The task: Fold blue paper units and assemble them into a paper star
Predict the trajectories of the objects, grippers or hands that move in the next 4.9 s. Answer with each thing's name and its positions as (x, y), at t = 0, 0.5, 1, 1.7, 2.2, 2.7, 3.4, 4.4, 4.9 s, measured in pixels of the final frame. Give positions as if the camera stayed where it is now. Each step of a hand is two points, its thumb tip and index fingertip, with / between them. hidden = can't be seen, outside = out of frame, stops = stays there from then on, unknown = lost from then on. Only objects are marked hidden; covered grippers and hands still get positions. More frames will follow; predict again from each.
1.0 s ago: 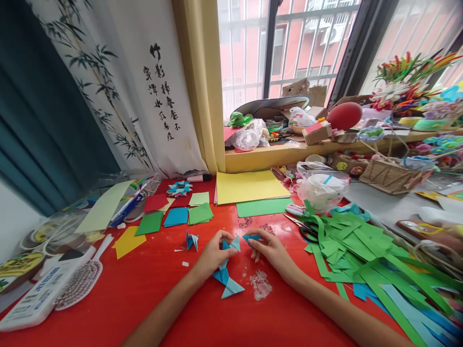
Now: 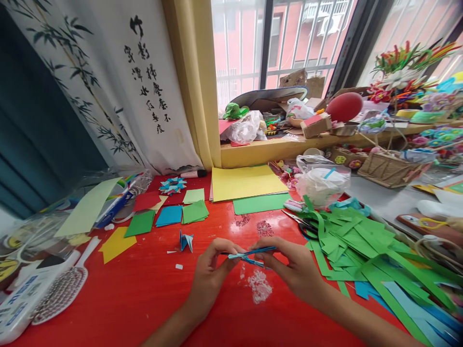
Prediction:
blue paper star ring: (245, 257) (243, 258) (242, 259) (242, 259) (242, 286) (242, 290) (245, 296) (236, 297) (236, 297)
dark blue folded paper unit: (262, 251) (260, 252) (257, 259) (255, 259) (253, 251) (248, 252) (247, 255) (228, 267) (228, 267)
light blue folded paper unit: (190, 242) (190, 242) (190, 242) (190, 242) (190, 242) (190, 242) (190, 242) (228, 246) (239, 256)
left hand: (237, 256)/(236, 256) (236, 257)/(235, 257) (237, 256)/(235, 255) (235, 256)/(236, 255) (239, 254)/(239, 244) (240, 253)/(240, 245) (247, 263)/(247, 254) (228, 249)/(235, 240) (235, 254)/(242, 254)
right hand: (260, 254)/(254, 251) (260, 256)/(255, 253) (263, 261)/(251, 257) (264, 260)/(249, 257) (254, 248)/(264, 270) (247, 248)/(260, 265) (245, 253)/(253, 268) (241, 259)/(236, 248) (241, 263)/(241, 235)

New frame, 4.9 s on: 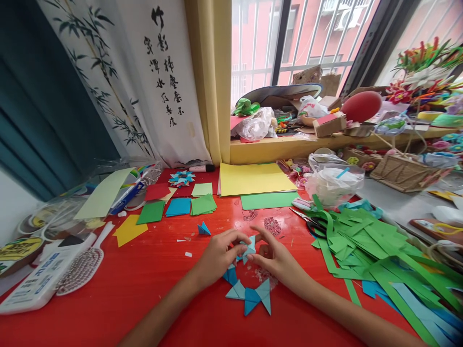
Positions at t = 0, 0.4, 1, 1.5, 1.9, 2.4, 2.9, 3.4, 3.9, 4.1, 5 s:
blue paper star ring: (245, 285) (245, 285) (247, 285) (244, 283) (236, 275) (246, 243) (251, 242) (254, 247) stops
dark blue folded paper unit: (239, 257) (239, 256) (239, 254) (239, 252) (241, 245) (240, 230) (245, 239) (246, 240) (247, 240) (246, 239) (247, 246)
light blue folded paper unit: (249, 247) (249, 248) (250, 244) (256, 234) (260, 229) (270, 224) (270, 237) (270, 240) (272, 240) (270, 239) (268, 248)
left hand: (245, 245)/(252, 245) (250, 247)/(252, 250) (250, 264)/(256, 264) (239, 263)/(231, 253) (238, 253)/(235, 246) (241, 235)/(241, 233) (245, 241)/(248, 238) (246, 242)/(247, 241) (246, 242)/(248, 241) (245, 242)/(247, 241) (244, 247)/(252, 242)
right hand: (250, 254)/(250, 228) (250, 254)/(253, 271) (254, 243)/(255, 255) (260, 238)/(255, 232) (263, 235)/(256, 227) (272, 228)/(268, 211) (269, 243)/(262, 239) (270, 246)/(261, 241) (271, 244)/(260, 239) (271, 244)/(261, 240) (269, 250)/(255, 246)

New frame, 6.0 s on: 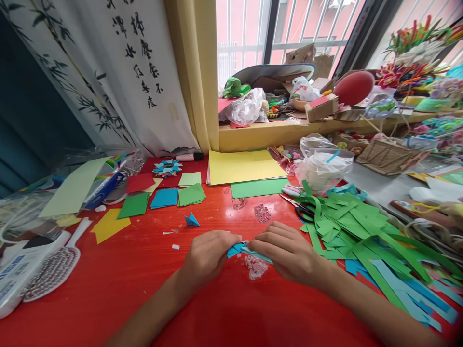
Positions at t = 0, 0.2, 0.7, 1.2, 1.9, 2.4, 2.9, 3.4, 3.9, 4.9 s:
blue paper star ring: (243, 250) (247, 255) (251, 270) (247, 272) (248, 274) (247, 267) (250, 272) (244, 277) stops
dark blue folded paper unit: (234, 250) (235, 239) (237, 241) (237, 245) (237, 245) (235, 236) (237, 241) (232, 250) stops
light blue folded paper unit: (256, 254) (256, 236) (253, 236) (250, 235) (247, 239) (246, 238) (246, 242) (242, 246) stops
dark blue folded paper unit: (192, 221) (192, 221) (192, 221) (192, 221) (192, 221) (192, 221) (192, 221) (192, 221) (189, 216) (240, 234)
left hand: (236, 249)/(244, 243) (236, 243)/(240, 246) (241, 237)/(240, 258) (239, 234)/(234, 253) (237, 234)/(232, 255) (242, 240)/(238, 250) (245, 244)/(241, 256) (228, 228)/(231, 232) (192, 216)/(194, 218) (236, 235)/(235, 236)
right hand: (262, 248)/(249, 248) (257, 239)/(259, 250) (248, 241)/(266, 256) (243, 238)/(252, 251) (243, 233)/(253, 258) (244, 230)/(252, 251) (242, 236)/(243, 258) (242, 236)/(248, 247) (251, 224)/(247, 227) (247, 229)/(239, 242)

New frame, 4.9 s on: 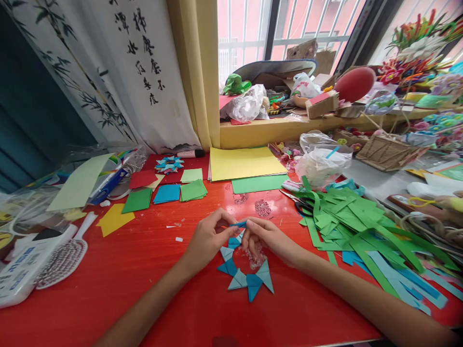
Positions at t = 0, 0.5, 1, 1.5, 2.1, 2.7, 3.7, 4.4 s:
blue paper star ring: (245, 266) (245, 266) (241, 244) (248, 236) (245, 236) (246, 236) (251, 242) (252, 243)
dark blue folded paper unit: (234, 242) (231, 240) (225, 220) (224, 222) (224, 222) (224, 223) hidden (233, 236)
light blue folded paper unit: (242, 236) (241, 237) (236, 220) (235, 223) (235, 221) (235, 222) (238, 222) (240, 223)
dark blue folded paper unit: (241, 225) (250, 215) (258, 209) (257, 220) (255, 228) (256, 222) (256, 216) (253, 218)
left hand: (237, 226)/(236, 227) (241, 246)/(236, 237) (236, 223)/(234, 221) (237, 224)/(234, 223) (236, 223)/(232, 221) (238, 225)/(234, 222) (237, 226)/(237, 224) (240, 227)/(241, 226)
right hand: (247, 221)/(240, 233) (252, 217)/(251, 213) (259, 212)/(256, 207) (258, 223)/(253, 221) (261, 230)/(251, 229) (259, 226)/(253, 223) (257, 220)/(259, 226) (253, 222)/(254, 224)

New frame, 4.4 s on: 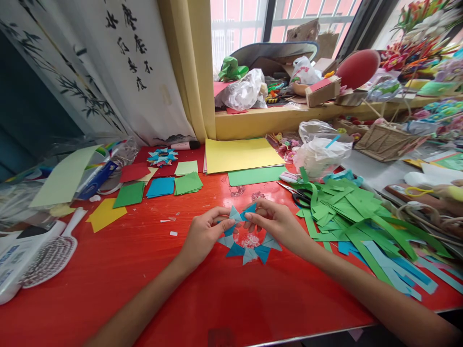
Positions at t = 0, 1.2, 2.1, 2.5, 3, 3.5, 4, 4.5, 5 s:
blue paper star ring: (248, 237) (233, 214) (238, 220) (238, 220) (237, 221) (237, 223) (238, 223) stops
dark blue folded paper unit: (229, 229) (216, 213) hidden hidden hidden hidden hidden hidden hidden
light blue folded paper unit: (235, 216) (213, 199) hidden hidden hidden hidden hidden hidden hidden
dark blue folded paper unit: (249, 211) (223, 193) (232, 217) (233, 219) (234, 221) (234, 225) stops
left hand: (236, 220)/(237, 219) (217, 204)/(220, 203) (230, 220)/(235, 218) (230, 223)/(236, 220) (231, 224)/(237, 221) (229, 225)/(238, 221) (228, 226)/(240, 221) (230, 228)/(241, 223) (232, 230)/(241, 224)
right hand: (249, 215)/(250, 217) (258, 192)/(249, 194) (255, 220)/(245, 216) (253, 224)/(244, 221) (255, 225)/(244, 225) (253, 229)/(246, 230) (255, 233)/(244, 233) (254, 232)/(241, 228) (259, 232)/(247, 232)

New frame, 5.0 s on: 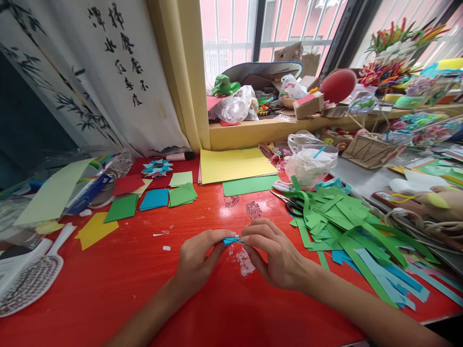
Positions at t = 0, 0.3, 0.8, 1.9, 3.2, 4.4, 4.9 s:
right hand: (251, 246)/(239, 246) (251, 253)/(245, 262) (252, 248)/(247, 256) (254, 248)/(250, 259) (253, 246)/(247, 250) (251, 252)/(244, 246) (252, 249)/(251, 254)

